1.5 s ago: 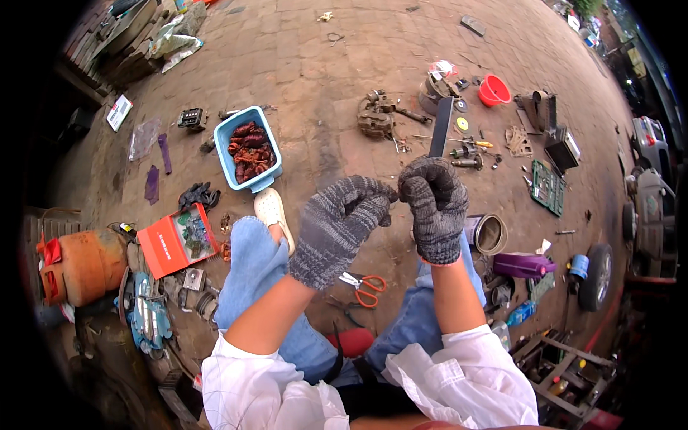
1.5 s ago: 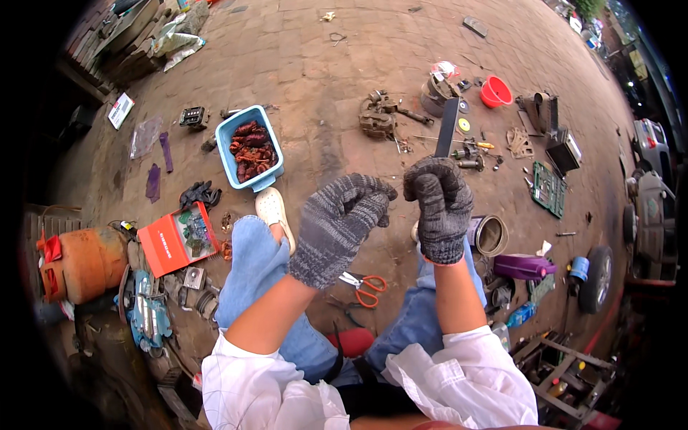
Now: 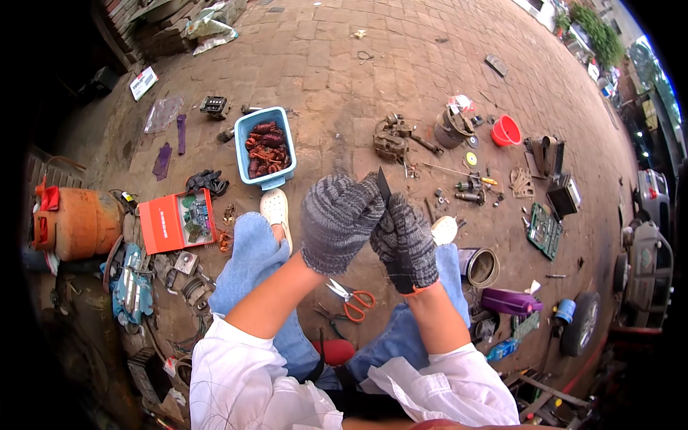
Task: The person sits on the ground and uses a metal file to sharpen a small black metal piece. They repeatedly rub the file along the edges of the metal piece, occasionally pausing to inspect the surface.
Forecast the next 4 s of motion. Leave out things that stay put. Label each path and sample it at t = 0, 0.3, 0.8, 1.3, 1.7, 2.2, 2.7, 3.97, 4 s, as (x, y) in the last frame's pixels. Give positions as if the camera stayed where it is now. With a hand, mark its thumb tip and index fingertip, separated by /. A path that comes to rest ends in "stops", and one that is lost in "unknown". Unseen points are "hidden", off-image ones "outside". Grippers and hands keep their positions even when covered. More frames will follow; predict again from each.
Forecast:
flat black metal blade: (384, 187) (387, 187) (450, 166) (455, 181) (458, 192) (402, 182) (440, 167) (440, 190) (439, 190)
left hand: (375, 204)/(370, 190) (381, 208)/(379, 195) (376, 200)/(378, 185) (386, 212)/(394, 195) (384, 207)/(388, 189) (380, 211)/(390, 194) (386, 214)/(392, 194) (394, 211)/(400, 194) (394, 211)/(400, 195)
right hand: (381, 216)/(380, 218) (380, 212)/(379, 205) (452, 184)/(436, 201) (419, 192)/(419, 183) (416, 195)/(407, 190) (399, 204)/(400, 201) (426, 186)/(407, 189) (409, 201)/(415, 190) (410, 200)/(414, 191)

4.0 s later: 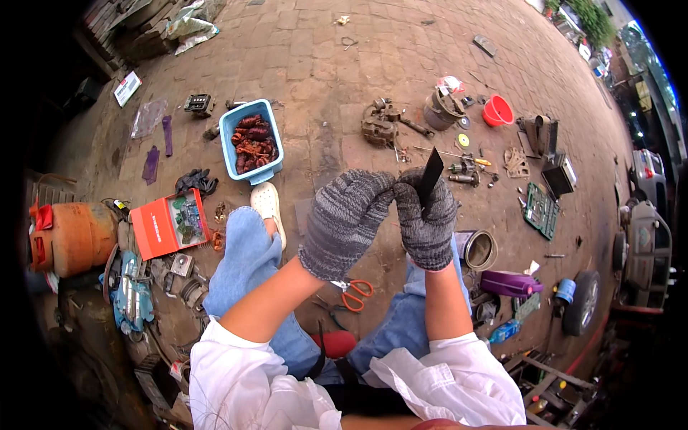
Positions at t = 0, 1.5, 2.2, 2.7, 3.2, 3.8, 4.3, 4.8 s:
flat black metal blade: (430, 175) (371, 185) (375, 173) (374, 171) (377, 168) (381, 163) (413, 148) (416, 156)
thin copper wire: (396, 180) (343, 221) hidden hidden hidden hidden hidden hidden
left hand: (383, 199)/(388, 182) (358, 181)/(367, 174) (366, 178)/(378, 175) (370, 183)/(378, 181) (370, 187)/(371, 182) (367, 179)/(367, 172) (376, 181)/(387, 189) (385, 187)/(390, 183)
right hand: (399, 187)/(404, 178) (389, 194)/(388, 193) (388, 186)/(385, 186) (387, 186)/(385, 187) (391, 184)/(389, 185) (392, 179)/(397, 177) (409, 168)/(406, 165) (408, 171)/(401, 168)

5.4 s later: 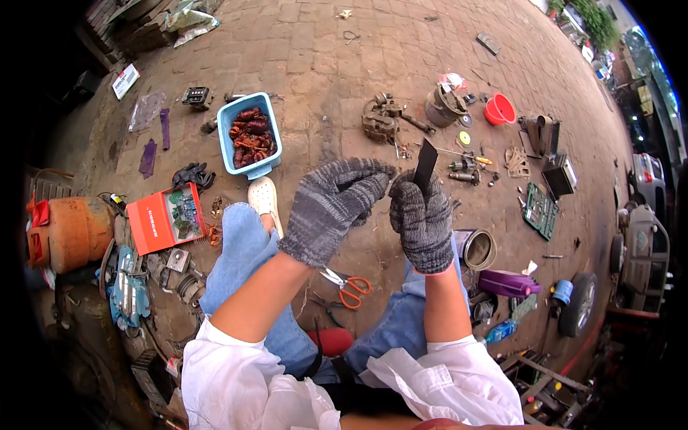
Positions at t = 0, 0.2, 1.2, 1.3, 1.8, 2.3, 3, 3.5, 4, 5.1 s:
flat black metal blade: (425, 166) (407, 173) (412, 171) (412, 173) (402, 176) (412, 175) (409, 176) (410, 174) (402, 177) (426, 193)
left hand: (379, 184)/(384, 173) (380, 188)/(385, 177) (380, 200)/(382, 182) (380, 201)/(381, 183) (377, 198)/(377, 180) (381, 186)/(386, 178) (381, 194)/(383, 179) stops
right hand: (403, 185)/(393, 191) (398, 195)/(388, 204) (381, 221)/(380, 198) (381, 219)/(381, 202) (376, 210)/(375, 213) (383, 207)/(378, 206) (388, 196)/(381, 208) (390, 193)/(379, 207) (382, 205)/(378, 208) (401, 187)/(405, 170)

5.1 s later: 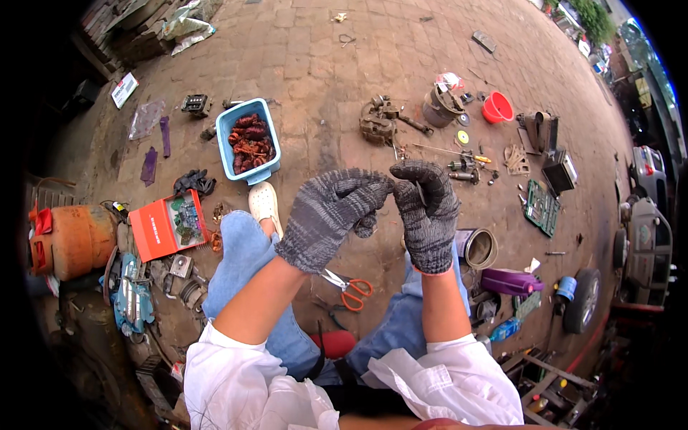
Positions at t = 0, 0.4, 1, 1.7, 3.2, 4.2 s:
flat black metal blade: (420, 193) (470, 174) (378, 187) (374, 183) (406, 155) (448, 143)
thin copper wire: (393, 181) (404, 196) hidden hidden (383, 190) (392, 188)
left hand: (377, 195)/(383, 187) (383, 203)/(386, 192) (360, 190)/(366, 183) (356, 188)/(357, 175) (372, 197)/(383, 187) (381, 200)/(380, 166)
right hand: (396, 188)/(399, 172) (420, 173)/(420, 169) (379, 205)/(389, 201) (374, 202)/(383, 199) (409, 184)/(405, 183) (430, 160)/(412, 163)

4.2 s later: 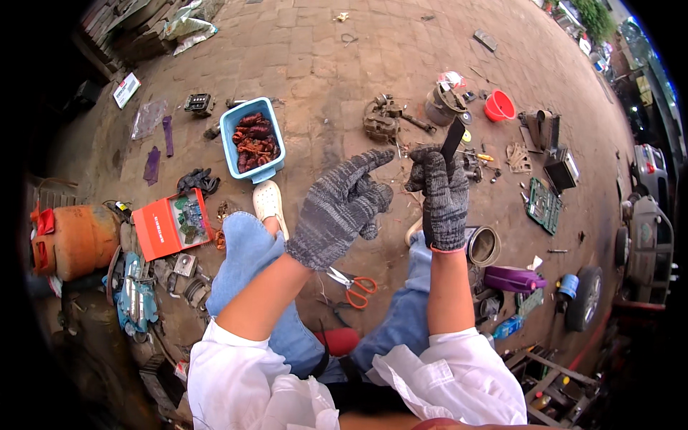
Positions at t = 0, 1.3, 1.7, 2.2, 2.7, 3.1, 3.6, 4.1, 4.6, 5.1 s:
flat black metal blade: (453, 141) (459, 157) (459, 154) (423, 165) (412, 155) (376, 179) (378, 172) (417, 149) (433, 150) (482, 150)
thin copper wire: (398, 185) (413, 191) (412, 202) (395, 181) (396, 183) (385, 179) (384, 176) (390, 183) (396, 182) (408, 195)
left hand: (387, 196)/(386, 164) (396, 202)/(402, 197) (395, 207)/(403, 199) (381, 187)/(388, 177) (381, 190)/(389, 176) (378, 189)/(385, 172) (372, 185)/(383, 169) (375, 186)/(387, 172) (383, 199)/(392, 170) (381, 201)/(389, 167)
right hand: (435, 157)/(418, 161) (429, 162)/(428, 166) (433, 162)/(426, 164) (410, 182)/(408, 177) (411, 175)/(415, 178) (388, 189)/(393, 186) (388, 183)/(395, 183) (412, 167)/(415, 169) (418, 160)/(409, 167) (455, 155)/(451, 156)

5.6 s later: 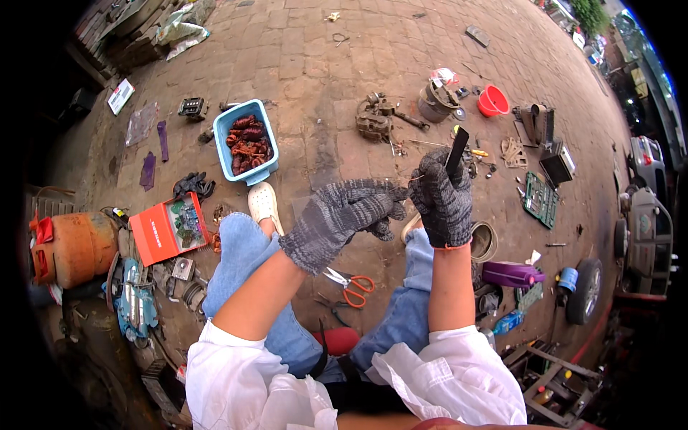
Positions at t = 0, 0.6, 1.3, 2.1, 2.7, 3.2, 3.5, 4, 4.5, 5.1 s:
flat black metal blade: (457, 150) (447, 141) (368, 176) (365, 170) (425, 144) (466, 142) (461, 143) (431, 144) (518, 154) (525, 166)
thin copper wire: (413, 181) (405, 194) hidden hidden (385, 178) (402, 194) (396, 180) (381, 188) (315, 206) (312, 208)
left hand: (386, 202)/(397, 196) (377, 201)/(386, 190) (361, 191)/(368, 184) (356, 186)/(368, 173) (361, 193)/(373, 172) (367, 200)/(377, 188) (370, 188)/(373, 166) (365, 193)/(363, 184) (311, 205)/(305, 200) (311, 222)/(306, 215)
right hand: (428, 164)/(428, 162) (428, 159)/(428, 155) (379, 189)/(379, 172) (378, 183)/(380, 176) (407, 156)/(402, 152) (445, 153)/(444, 151) (438, 154)/(439, 154) (416, 156)/(416, 159) (500, 156)/(496, 153) (509, 171)/(504, 169)

